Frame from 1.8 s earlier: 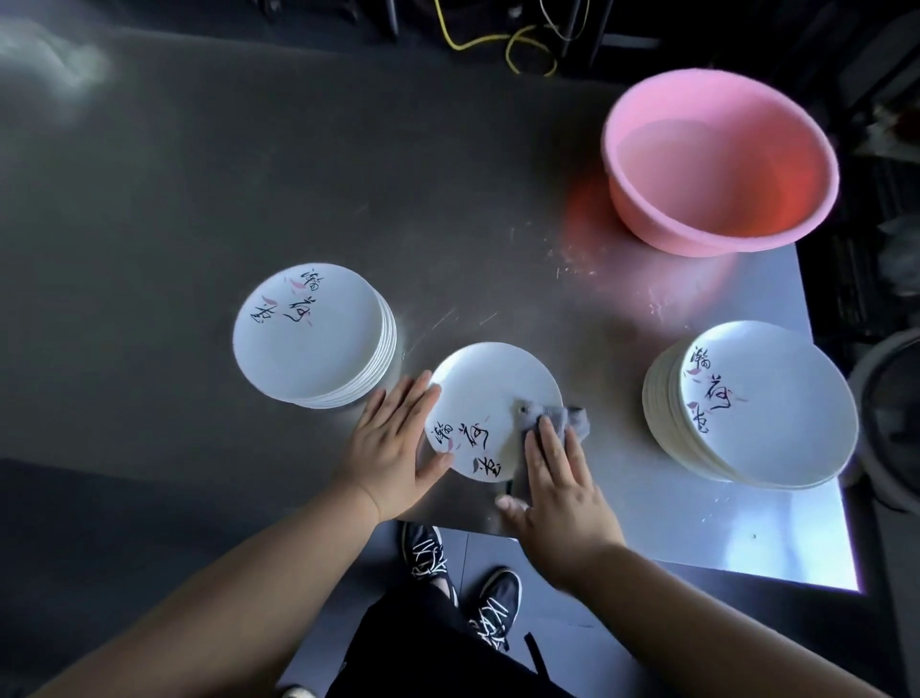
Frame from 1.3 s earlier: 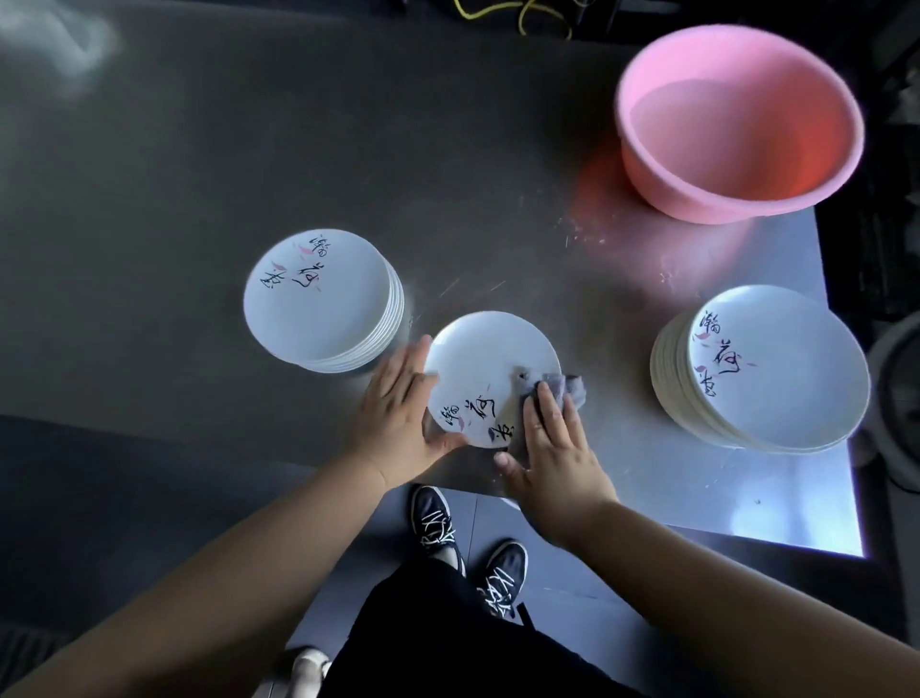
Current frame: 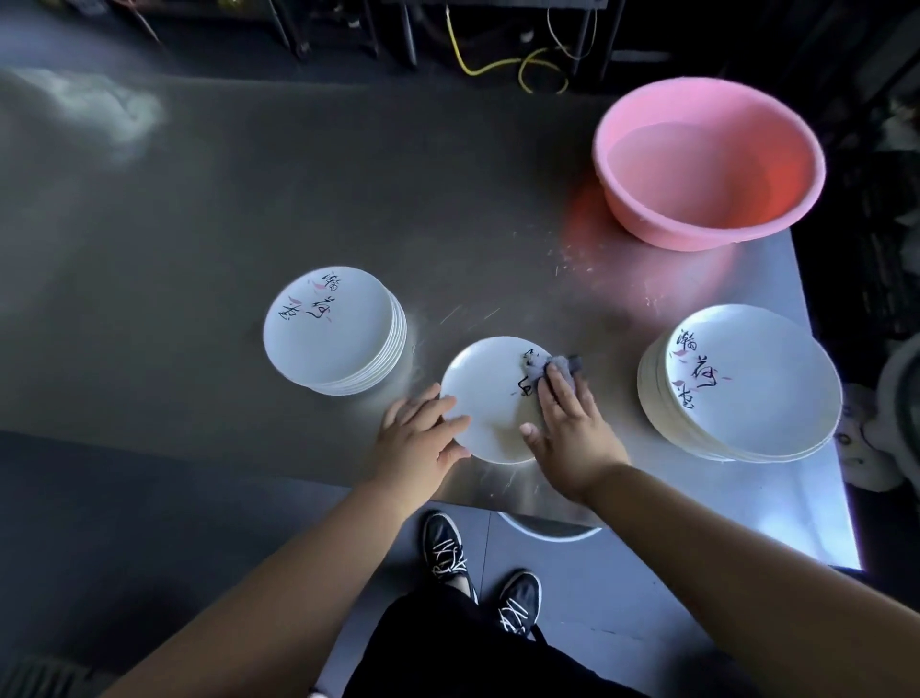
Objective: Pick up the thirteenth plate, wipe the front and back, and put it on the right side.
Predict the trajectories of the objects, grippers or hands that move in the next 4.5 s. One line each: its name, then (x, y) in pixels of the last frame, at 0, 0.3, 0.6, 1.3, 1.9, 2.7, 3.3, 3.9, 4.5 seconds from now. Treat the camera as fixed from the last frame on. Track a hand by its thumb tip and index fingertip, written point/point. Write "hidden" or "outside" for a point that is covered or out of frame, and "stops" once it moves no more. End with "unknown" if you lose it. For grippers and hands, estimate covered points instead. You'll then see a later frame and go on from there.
white plate with calligraphy: (502, 400) (501, 400) (505, 401) (496, 387) (501, 392) (534, 246) (641, 48) (703, 36) outside
gray wiping cloth: (551, 373) (559, 393) (556, 413) (553, 382) (562, 435) (647, 250) (646, 56) outside outside
left hand: (463, 447)/(463, 426) (473, 454)/(473, 443) (505, 466)/(487, 454) (490, 448)/(493, 441) (458, 387)/(438, 374) (476, 233)/(490, 210) (537, 68)/(560, 26) (590, 29)/outside outside
right hand: (525, 421)/(546, 379) (523, 434)/(543, 393) (511, 468)/(540, 421) (531, 432)/(540, 403) (558, 383)/(564, 411) (663, 238)/(647, 243) (585, 228)/(621, 81) (733, 32)/outside outside

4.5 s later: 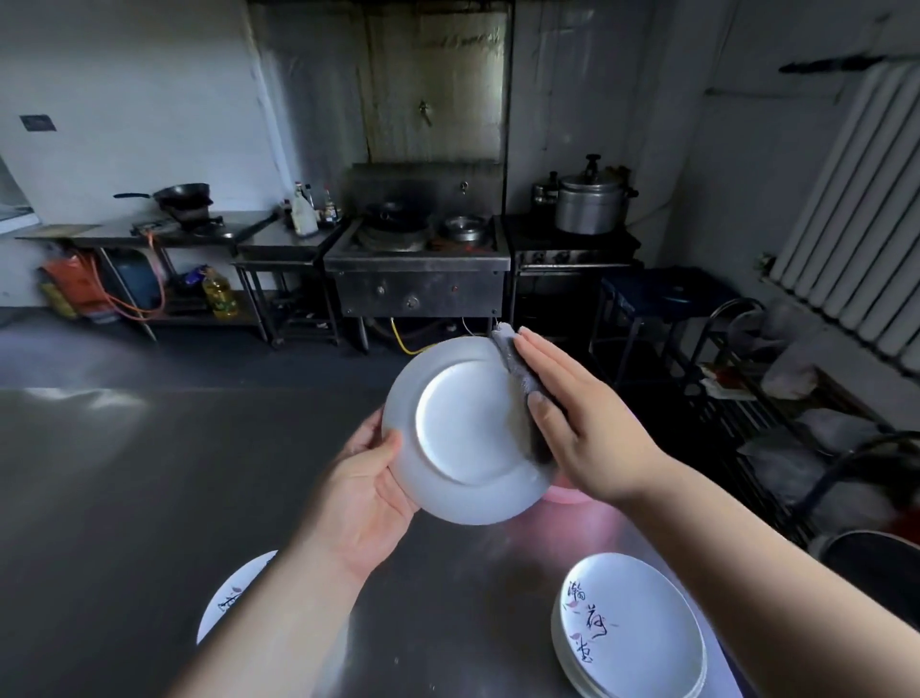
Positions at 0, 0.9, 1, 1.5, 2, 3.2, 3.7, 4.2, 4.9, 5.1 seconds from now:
white plate with calligraphy: (470, 430) (476, 429) (469, 425) (462, 394) (481, 415) (488, 414) (508, 401) (603, 524) (658, 607) (653, 622)
gray wiping cloth: (525, 386) (530, 376) (523, 380) (522, 383) (532, 378) (545, 378) (549, 431) (687, 529) (723, 590) (710, 602)
left hand: (404, 431)/(412, 396) (402, 415)/(431, 392) (408, 428)/(427, 395) (434, 426)/(434, 383) (432, 432)/(441, 401) (452, 433)/(455, 397) (499, 444)/(488, 406) (570, 547)/(560, 492) (601, 559)/(591, 558) (594, 609)/(596, 581)
right hand: (536, 391)/(525, 336) (542, 386)/(513, 353) (535, 401)/(512, 353) (521, 407)/(534, 356) (547, 382)/(522, 348) (546, 412)/(547, 368) (509, 485)/(516, 432) (667, 481)/(674, 514) (713, 582)/(703, 590) (724, 615)/(698, 602)

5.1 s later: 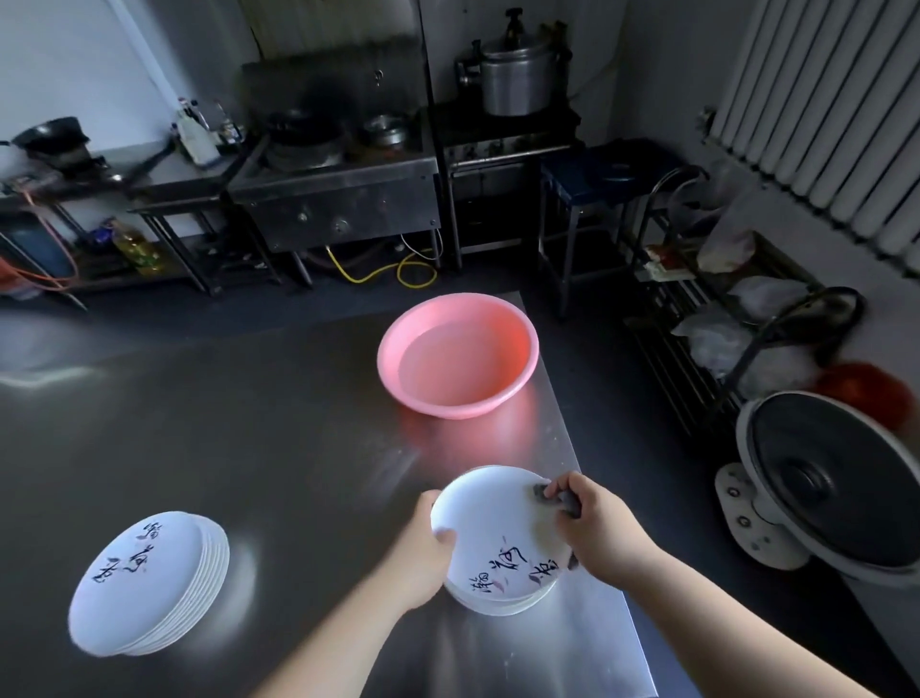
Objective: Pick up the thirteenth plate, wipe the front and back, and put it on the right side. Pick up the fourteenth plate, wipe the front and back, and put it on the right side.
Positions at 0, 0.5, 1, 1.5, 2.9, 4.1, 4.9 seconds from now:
white plate with calligraphy: (135, 583) (135, 583) (135, 583) (144, 574) (212, 580) (338, 611) (350, 600)
gray wiping cloth: (563, 502) (541, 492) (504, 472) (296, 524) (233, 606) (343, 579) (302, 624)
left hand: (443, 529)/(453, 499) (448, 520)/(433, 494) (430, 520)/(411, 484) (155, 559)/(142, 567) (110, 623)/(113, 590) (271, 655)/(263, 603) (279, 660)/(273, 605)
right hand: (576, 512)/(551, 504) (552, 509)/(537, 489) (486, 490)/(501, 471) (263, 525)/(297, 514) (228, 567)/(240, 562) (335, 591)/(343, 565) outside/(305, 647)

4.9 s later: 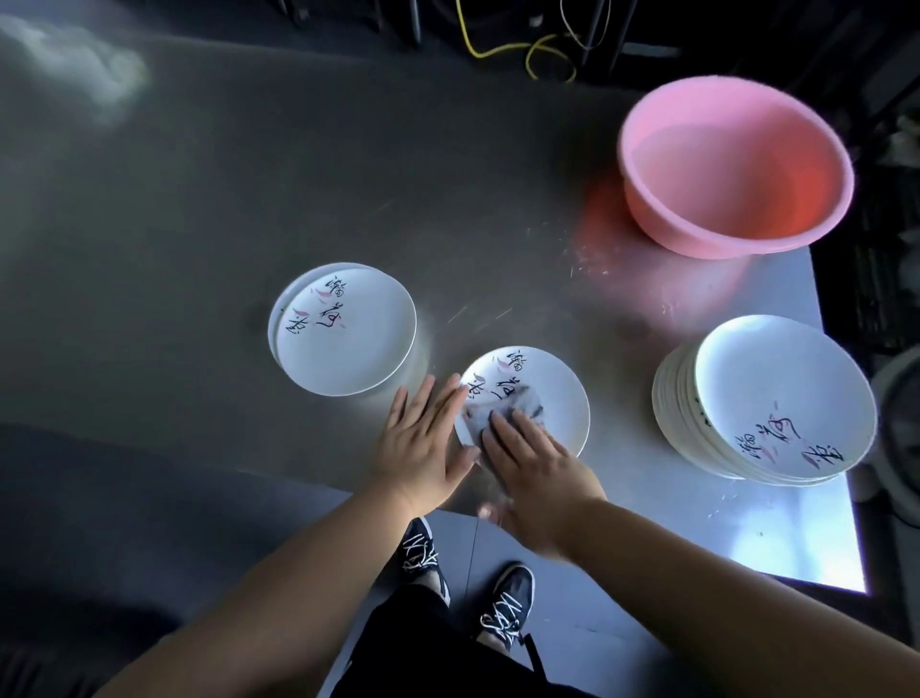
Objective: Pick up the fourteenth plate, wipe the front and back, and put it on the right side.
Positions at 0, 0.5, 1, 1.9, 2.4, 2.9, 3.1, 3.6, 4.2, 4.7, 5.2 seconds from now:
gray wiping cloth: (499, 417) (519, 431) (543, 428) (566, 394) (573, 407) (561, 389) (563, 393) (559, 420) (558, 412) (568, 388) (567, 442)
left hand: (470, 441)/(458, 389) (466, 443)/(458, 388) (467, 442)/(457, 389) (464, 444)/(460, 387) (484, 467)/(461, 421) (482, 459)/(464, 442) (503, 467)/(470, 451) (475, 460)/(481, 439) (510, 481)/(482, 420) (489, 463)/(480, 434) (496, 457)/(474, 413)
right hand: (476, 501)/(490, 437) (486, 521)/(515, 457) (507, 488)/(532, 435) (537, 461)/(562, 396) (538, 459)/(563, 403) (531, 428)/(554, 378) (531, 448)/(557, 397) (521, 478)/(552, 419) (544, 466)/(552, 405) (540, 431)/(557, 388) (564, 421)/(572, 434)

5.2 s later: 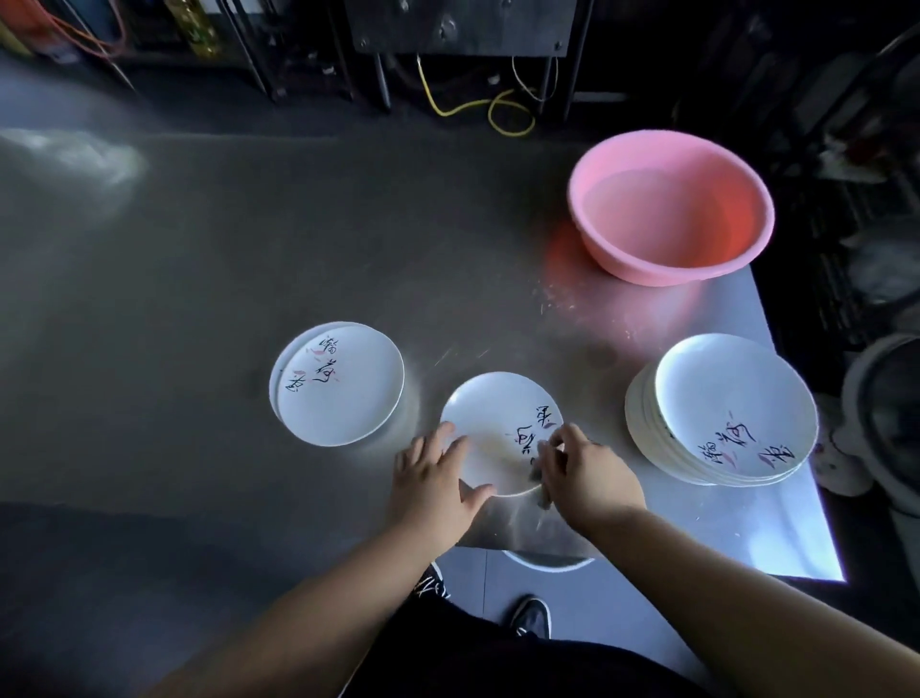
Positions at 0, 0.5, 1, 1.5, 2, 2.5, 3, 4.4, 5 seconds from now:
white plate with calligraphy: (502, 433) (494, 425) (481, 320) (450, 270) (412, 223) (390, 194) (385, 211) (628, 56) (606, 112)
gray wiping cloth: (551, 463) (544, 456) (579, 326) (487, 172) (439, 183) (429, 209) (461, 253) (712, 130) (725, 53)
left hand: (488, 485)/(465, 445) (474, 418)/(441, 433) (432, 319)/(437, 296) (417, 267)/(427, 227) (375, 230)/(384, 188) (349, 208)/(362, 165) (353, 220)/(365, 173) (513, 103)/(499, 26) (481, 38)/(512, 25)
right hand: (546, 444)/(555, 456) (552, 410)/(559, 441) (584, 319)/(573, 325) (432, 254)/(476, 184) (387, 279)/(446, 184) (371, 322)/(432, 220) (431, 301)/(488, 226) (686, 141)/(774, 13) (728, 36)/outside

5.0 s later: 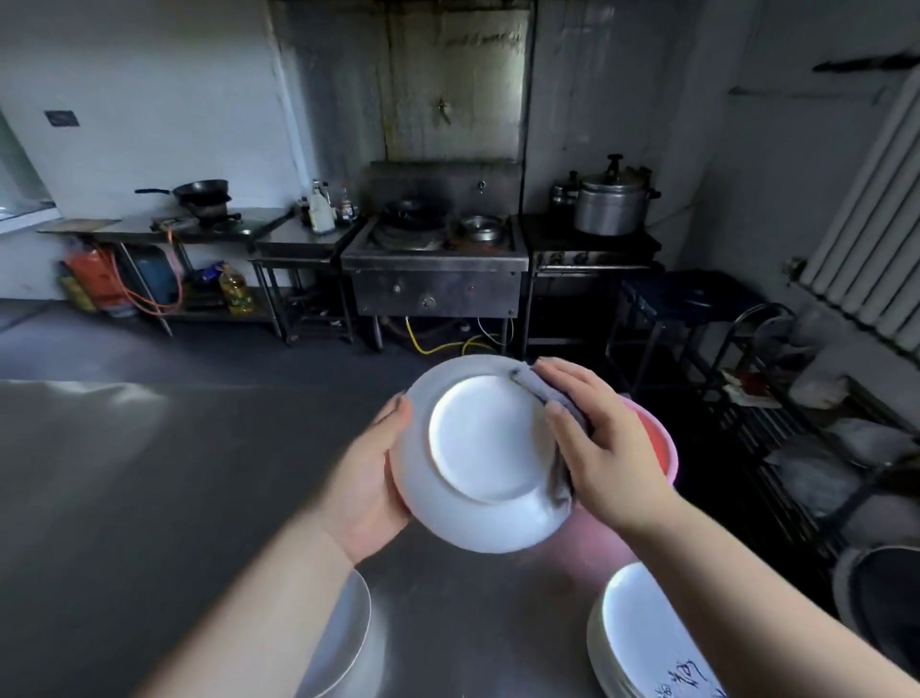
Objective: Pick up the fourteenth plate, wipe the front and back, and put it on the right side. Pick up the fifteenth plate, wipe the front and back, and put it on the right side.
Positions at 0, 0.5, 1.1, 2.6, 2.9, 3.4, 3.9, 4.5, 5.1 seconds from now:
white plate with calligraphy: (484, 452) (475, 427) (489, 419) (672, 592) (669, 640) (668, 646) (660, 635) stops
gray wiping cloth: (552, 410) (535, 410) (552, 381) (801, 653) (754, 620) (744, 619) (674, 581) (403, 616) (367, 650)
left hand: (422, 409)/(443, 390) (416, 420)/(426, 397) (459, 435)/(460, 380) (609, 513)/(613, 537) (625, 607)/(626, 611) (628, 609)/(614, 604) (561, 590)/(540, 561) (256, 659)/(245, 641) (253, 637)/(243, 639)
right hand: (550, 404)/(538, 367) (535, 410)/(556, 361) (563, 399)/(569, 357) (770, 555)/(764, 636) (771, 647)/(749, 629) (756, 637)/(735, 612) (655, 588)/(664, 578) (373, 602)/(405, 611) (367, 617)/(371, 614)

